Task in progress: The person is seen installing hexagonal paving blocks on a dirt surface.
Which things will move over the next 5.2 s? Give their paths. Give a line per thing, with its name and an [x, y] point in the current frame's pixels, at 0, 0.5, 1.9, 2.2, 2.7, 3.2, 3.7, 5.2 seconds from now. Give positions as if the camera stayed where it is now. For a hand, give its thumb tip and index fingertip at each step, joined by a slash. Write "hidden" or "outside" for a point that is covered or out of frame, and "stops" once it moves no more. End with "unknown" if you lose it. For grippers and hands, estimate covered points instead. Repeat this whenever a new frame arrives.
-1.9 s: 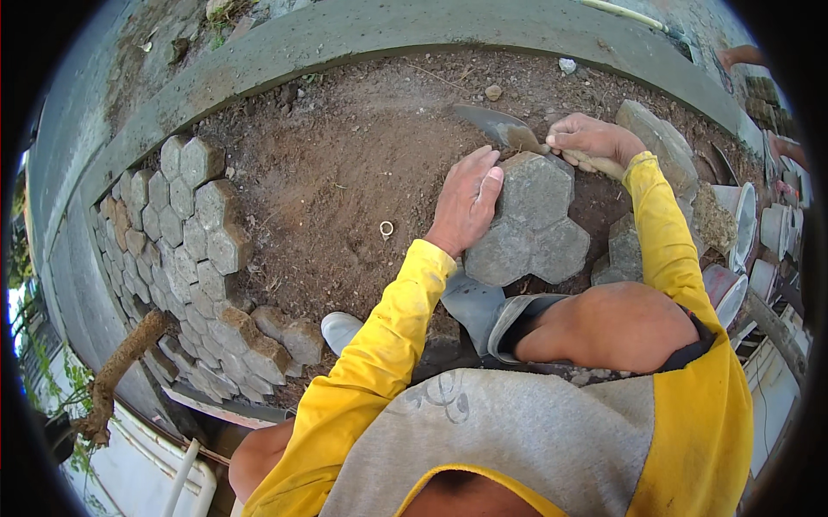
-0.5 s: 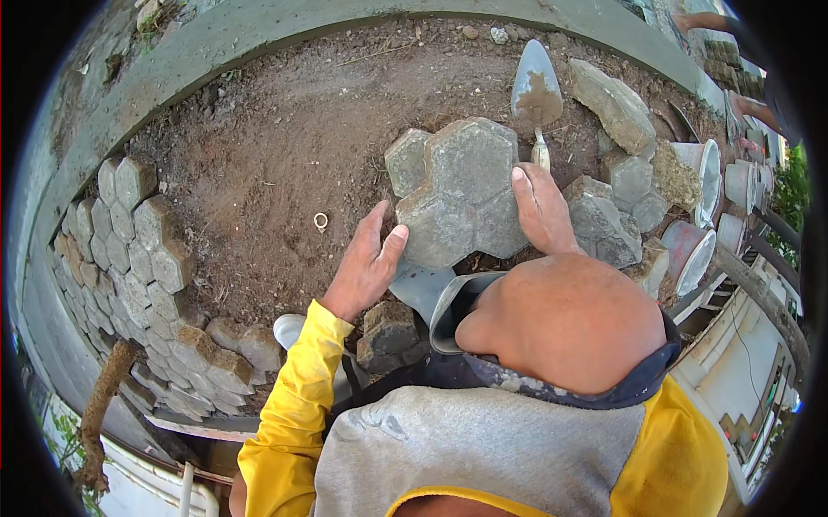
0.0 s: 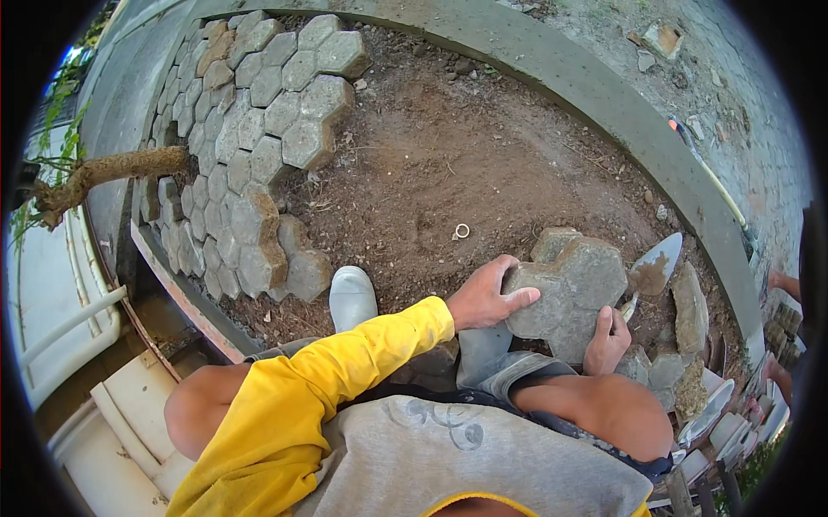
gray triple-hexagon paving block: [569, 295] [455, 154] [402, 120] [402, 105] [397, 100] [401, 97] [403, 102] [395, 102]
left hand: [536, 295]/[521, 269] [404, 169]/[417, 169] [369, 142]/[382, 146] [369, 128]/[386, 134] [376, 130]/[391, 133] [387, 125]/[400, 138] [372, 122]/[382, 129] [382, 142]/[380, 141]
right hand: [608, 306]/[598, 313] [492, 138]/[503, 139] [433, 155]/[432, 86] [437, 134]/[429, 71] [442, 113]/[410, 63] [450, 105]/[407, 59] [439, 124]/[426, 75] [434, 116]/[408, 68]

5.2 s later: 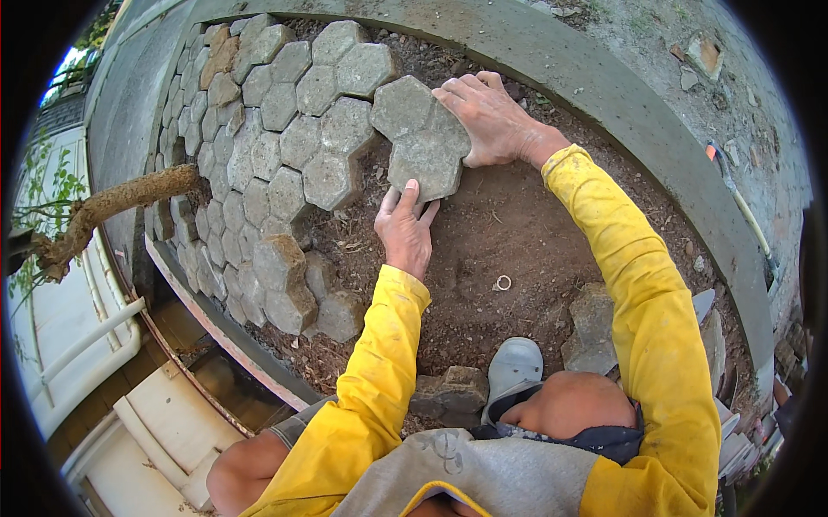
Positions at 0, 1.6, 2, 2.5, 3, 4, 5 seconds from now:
gray triple-hexagon paving block: [426, 133] [432, 111] [429, 119] [438, 126] [442, 110] [443, 95] [438, 96]
left hand: [412, 181]/[408, 173] [451, 163]/[421, 111] [458, 156]/[385, 114] [450, 165]/[410, 127] [441, 145]/[414, 107] [437, 130]/[410, 73] [437, 146]/[397, 86]
right hand: [470, 149]/[440, 91] [598, 281]/[628, 245] [576, 278]/[598, 252] [580, 277]/[598, 256] [582, 278]/[598, 257] [585, 274]/[600, 249] [450, 140]/[471, 73]

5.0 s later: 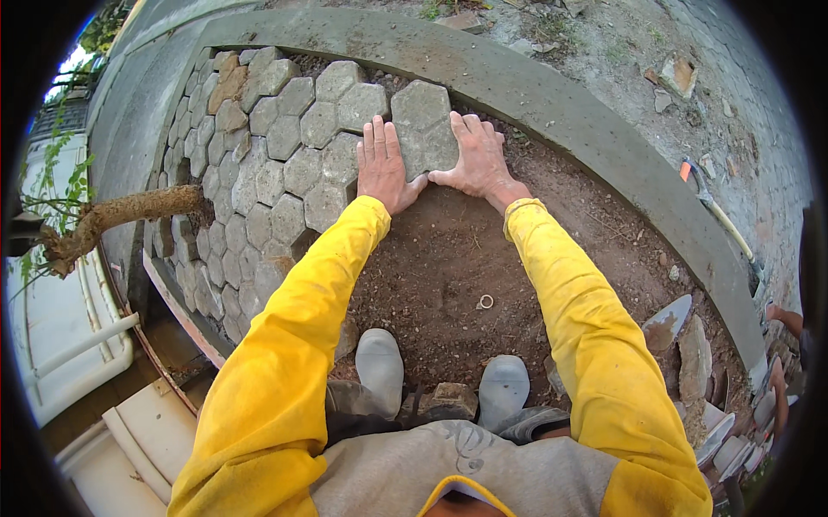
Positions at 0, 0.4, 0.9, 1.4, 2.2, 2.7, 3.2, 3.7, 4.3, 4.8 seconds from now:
gray triple-hexagon paving block: [695, 358] [695, 358] [695, 358] [695, 358] [688, 354] [693, 345] [702, 334] [720, 315] [483, 77] [418, 93]
left hand: [423, 176]/[388, 121] [418, 170]/[387, 100] [419, 171]/[395, 102] [414, 175]/[396, 101] [396, 165]/[386, 93] [407, 172]/[391, 99] [403, 173]/[387, 99] [419, 170]/[399, 101] [430, 171]/[400, 100] [433, 165]/[384, 102]
right hand: [435, 171]/[454, 109] [432, 171]/[447, 108] [436, 170]/[452, 109] [434, 170]/[452, 111] [716, 337]/[723, 357] [699, 347]/[701, 358] [714, 336]/[709, 338] [716, 323]/[749, 319] [533, 77]/outside [440, 100]/[473, 49]

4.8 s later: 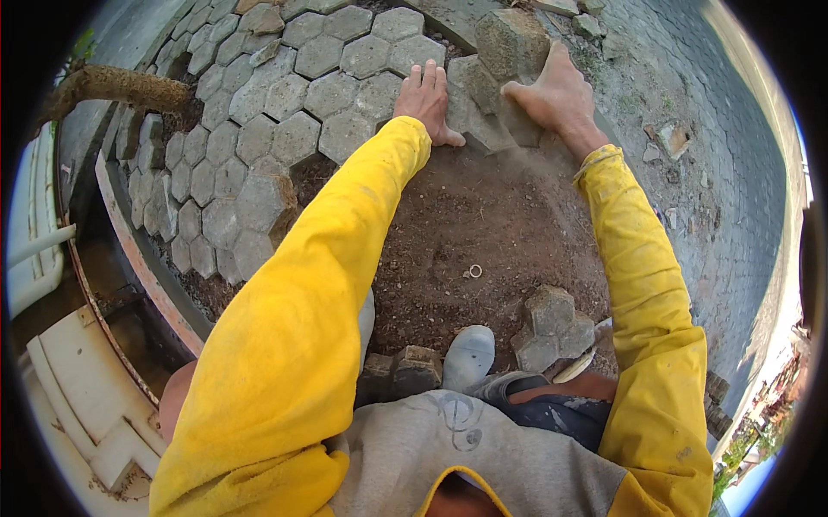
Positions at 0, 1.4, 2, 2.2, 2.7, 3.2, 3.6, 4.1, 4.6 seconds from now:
gray triple-hexagon paving block: [505, 75] [501, 69] [502, 70] [498, 76] [505, 73] [556, 217] [520, 251] [512, 242] [506, 251]
right hand: [512, 88]/[552, 62] [499, 89]/[545, 61] [507, 78]/[553, 50] [504, 88]/[541, 61] [508, 89]/[541, 60] [560, 226]/[589, 190] [529, 263]/[541, 212] [524, 240]/[541, 204] [469, 150]/[506, 107]

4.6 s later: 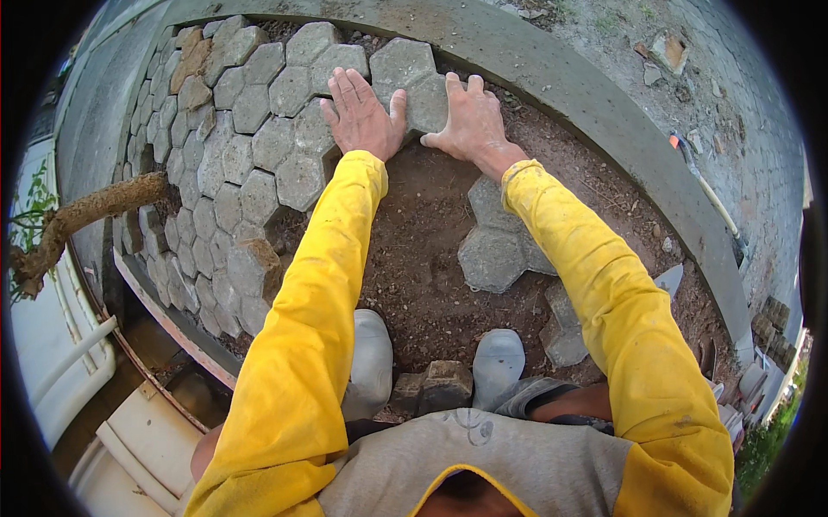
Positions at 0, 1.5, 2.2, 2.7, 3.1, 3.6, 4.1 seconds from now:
gray triple-hexagon paving block: [507, 238] [508, 216] [373, 197] [372, 187] [377, 191] [376, 185] [403, 223]
left hand: [402, 91]/[349, 67] [513, 262]/[472, 216] [404, 237]/[353, 216] [408, 226]/[345, 208] [408, 229]/[353, 214] [410, 227]/[354, 208] [407, 269]/[370, 221]
right hand: [432, 139]/[457, 76] [528, 257]/[541, 187] [419, 224]/[399, 167] [413, 209]/[384, 164] [421, 214]/[391, 170] [421, 207]/[393, 168] [435, 258]/[421, 209]

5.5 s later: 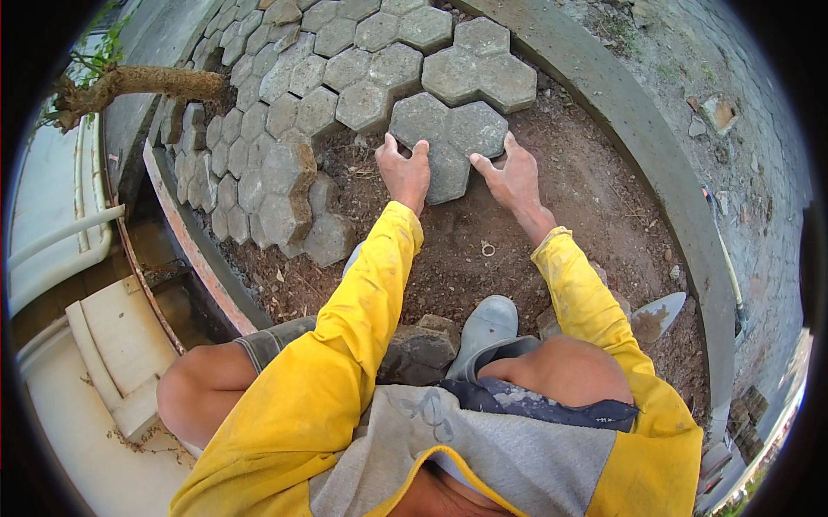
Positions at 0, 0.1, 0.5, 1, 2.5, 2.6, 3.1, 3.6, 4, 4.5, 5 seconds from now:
gray triple-hexagon paving block: [448, 140] [448, 137] [438, 139] [424, 136] [446, 134] [446, 134] [446, 134] [439, 134] [375, 138] stops
dirt-stained triple-hexagon paving block: [282, 191] [282, 191] [282, 191] [282, 191] [282, 191] [282, 191] [284, 188] [284, 186] [257, 198] [342, 190] [348, 186]
left hand: [417, 144]/[387, 136] [425, 143]/[385, 132] [421, 143]/[377, 128] [407, 135]/[387, 125] [307, 108]/[306, 65] [291, 148]/[273, 102] [305, 190]/[252, 155] [313, 182]/[280, 136] [277, 180]/[236, 152] [339, 167]/[323, 159] [330, 166]/[336, 172]
right hand: [470, 157]/[506, 133] [472, 162]/[510, 136] [467, 166]/[500, 140] [452, 158]/[487, 132] [599, 309]/[634, 302] [594, 312]/[630, 300] [578, 228]/[584, 171] [466, 122]/[502, 98] [349, 185]/[378, 140] [363, 219]/[392, 169] [368, 187]/[394, 151]

